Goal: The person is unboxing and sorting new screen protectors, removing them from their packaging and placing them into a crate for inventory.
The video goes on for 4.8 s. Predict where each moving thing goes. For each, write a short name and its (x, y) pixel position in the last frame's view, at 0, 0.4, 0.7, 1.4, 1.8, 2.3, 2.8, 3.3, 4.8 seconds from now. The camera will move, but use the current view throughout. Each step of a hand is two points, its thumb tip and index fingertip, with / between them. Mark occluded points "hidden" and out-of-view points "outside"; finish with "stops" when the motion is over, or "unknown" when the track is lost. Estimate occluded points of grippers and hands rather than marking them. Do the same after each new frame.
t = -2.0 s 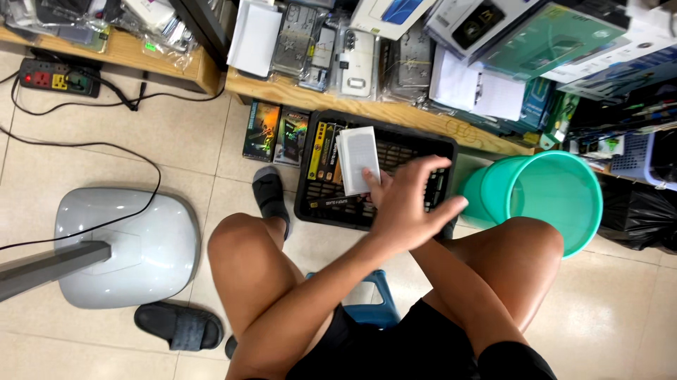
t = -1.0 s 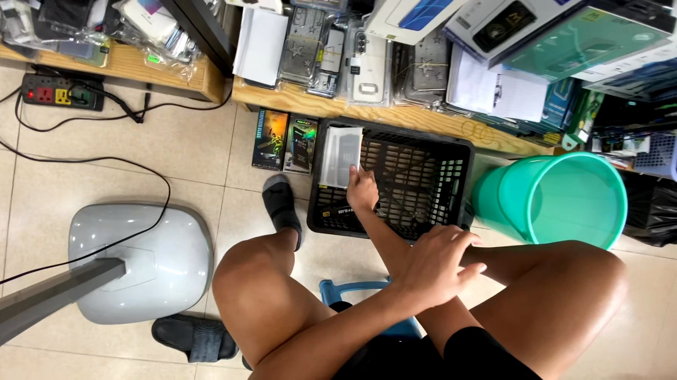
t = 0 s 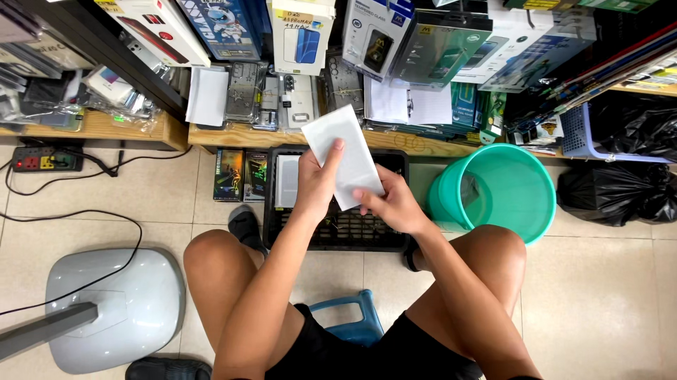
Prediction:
white paper sleeve: (343, 157) (340, 159) (345, 164) (361, 192) (367, 198) (374, 203) (356, 198) (342, 156) (343, 150)
black glass screen protector: hidden hidden hidden (384, 158) (400, 160) (407, 153) (444, 127) (378, 163) (362, 154)
left hand: (343, 143)/(348, 152) (342, 145)/(345, 151) (349, 155)/(350, 160) (372, 180)/(370, 186) (376, 192)/(368, 196) (382, 195)/(383, 193) (368, 194)/(368, 197) (343, 146)/(355, 165) (351, 150)/(369, 151)
right hand: (353, 192)/(353, 182) (347, 204)/(362, 196) (346, 203)/(358, 198) (392, 161)/(390, 165) (426, 141)/(421, 147) (428, 174)/(397, 135) (476, 127)/(439, 103) (402, 145)/(365, 152) (350, 170)/(366, 145)

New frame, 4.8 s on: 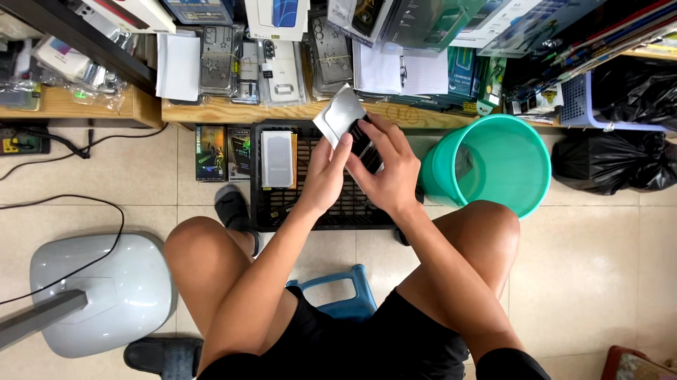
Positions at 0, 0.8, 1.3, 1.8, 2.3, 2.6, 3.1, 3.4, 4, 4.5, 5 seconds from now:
white paper sleeve: (334, 129) (326, 145) (324, 145) (317, 145) (334, 139) (325, 136) (356, 156) (363, 181) (373, 176) stops
black glass screen protector: (355, 133) (352, 137) (349, 133) (350, 130) (361, 137) (393, 124) (425, 127) (444, 115) (432, 118) (432, 117) (426, 120)
left hand: (343, 129)/(363, 128) (340, 133)/(342, 135) (343, 122)/(340, 134) (344, 126)/(334, 127) (351, 133)/(342, 126) (329, 117)/(331, 122) (363, 136)/(363, 154) (382, 165)/(372, 170) (372, 175)/(362, 179) (383, 177)/(347, 180) (383, 181)/(346, 181)
right hand: (343, 150)/(359, 123) (373, 154)/(376, 132) (369, 151)/(373, 128) (375, 143)/(375, 126) (347, 158)/(375, 117) (382, 150)/(402, 108) (463, 118)/(415, 119) (483, 112)/(432, 103) (471, 111)/(415, 98) (463, 108)/(410, 106) (457, 111)/(406, 107)

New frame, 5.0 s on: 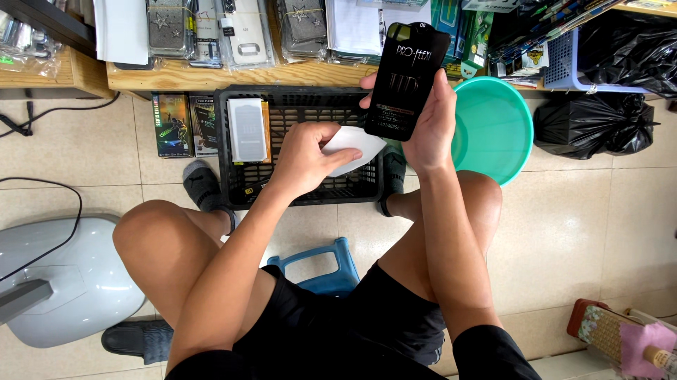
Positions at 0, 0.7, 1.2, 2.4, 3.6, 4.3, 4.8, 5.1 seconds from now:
white paper sleeve: (352, 150) (355, 154) (346, 174) (336, 150) (345, 140) (337, 131) stops
black glass screen protector: (406, 82) (399, 87) (393, 92) hidden hidden hidden hidden hidden
left hand: (360, 153)/(320, 154) (361, 162)/(356, 150) (357, 163)/(340, 165) (341, 120)/(336, 137) (330, 129)/(336, 119) (400, 216)/(402, 212) stops
right hand: (441, 72)/(384, 67) (437, 76)/(371, 72) (432, 81)/(365, 75) (386, 106)/(350, 114) (357, 159)/(358, 157) (328, 156)/(330, 133) stops

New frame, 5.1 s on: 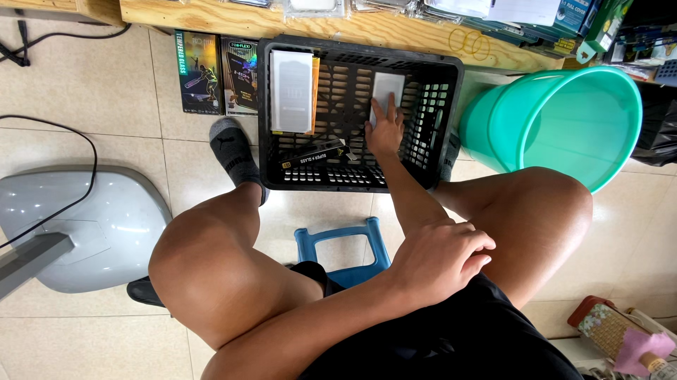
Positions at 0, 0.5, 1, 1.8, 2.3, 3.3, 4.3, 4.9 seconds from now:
white paper sleeve: (293, 92) (293, 92) (293, 92) (317, 86) (436, 166) (472, 217) (482, 253) (493, 158)
black glass screen protector: hidden hidden hidden hidden hidden hidden (659, 128) (484, 156)
left hand: (483, 261)/(486, 252) (482, 258)/(485, 251) (486, 258)/(488, 249) (478, 208)/(490, 191) (461, 130)/(453, 114) (485, 179)/(478, 149) (481, 224)/(488, 188) (463, 125)/(463, 144)
right hand: (368, 122)/(373, 98) (369, 118)/(374, 96) (317, 91)/(324, 96) (340, 85)/(343, 82) (456, 143)/(467, 129) (560, 144)/(525, 125) outside/(676, 54) (538, 132)/(459, 143)

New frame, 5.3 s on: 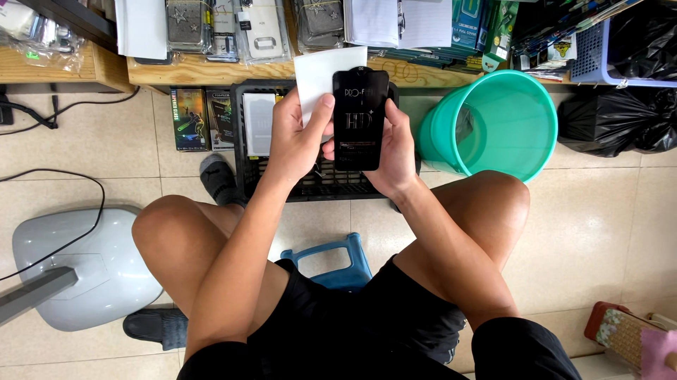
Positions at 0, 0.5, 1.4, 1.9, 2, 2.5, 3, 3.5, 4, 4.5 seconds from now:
white paper sleeve: (323, 93) (312, 94) (332, 112) (299, 97) (296, 99) (299, 100) (307, 103) (329, 118) (365, 141) (371, 146)
black glass screen protector: (359, 119) (338, 138) (357, 93) (327, 91) (328, 92) (331, 93) (343, 99) (411, 75) (451, 75) (440, 78)
left hand: (331, 96)/(336, 114) (344, 92)/(319, 89) (318, 99)/(340, 98) (312, 87)/(317, 83) (312, 87)/(318, 79) (313, 88)/(320, 80) (328, 95)/(329, 92) (328, 99)/(336, 107) (377, 139)/(344, 157) (378, 145)/(346, 161)
right hand: (393, 98)/(338, 114) (361, 122)/(324, 130) (352, 113)/(361, 84) (361, 117)/(359, 91) (362, 117)/(361, 95) (365, 118)/(362, 97) (355, 116)/(371, 80) (406, 95)/(417, 66) (447, 82)/(444, 63) (434, 84)/(430, 67)

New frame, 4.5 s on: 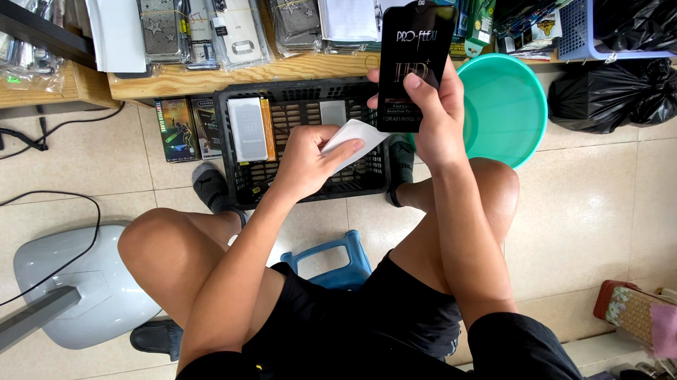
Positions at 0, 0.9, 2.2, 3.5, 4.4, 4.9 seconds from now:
white paper sleeve: (353, 144) (348, 147) (305, 117) (336, 135) (336, 128) (335, 125)
black glass screen protector: (414, 69) (377, 82) hidden hidden hidden hidden
left hand: (360, 142)/(329, 160) (356, 134)/(355, 143) (286, 88)/(290, 85) (361, 147)/(357, 130) (403, 209)/(405, 199) (400, 205)/(401, 194)
right hand: (408, 75)/(404, 59) (385, 90)/(402, 51) (334, 124)/(336, 131) (352, 149)/(351, 150) (349, 132)/(354, 134) (323, 140)/(347, 122)

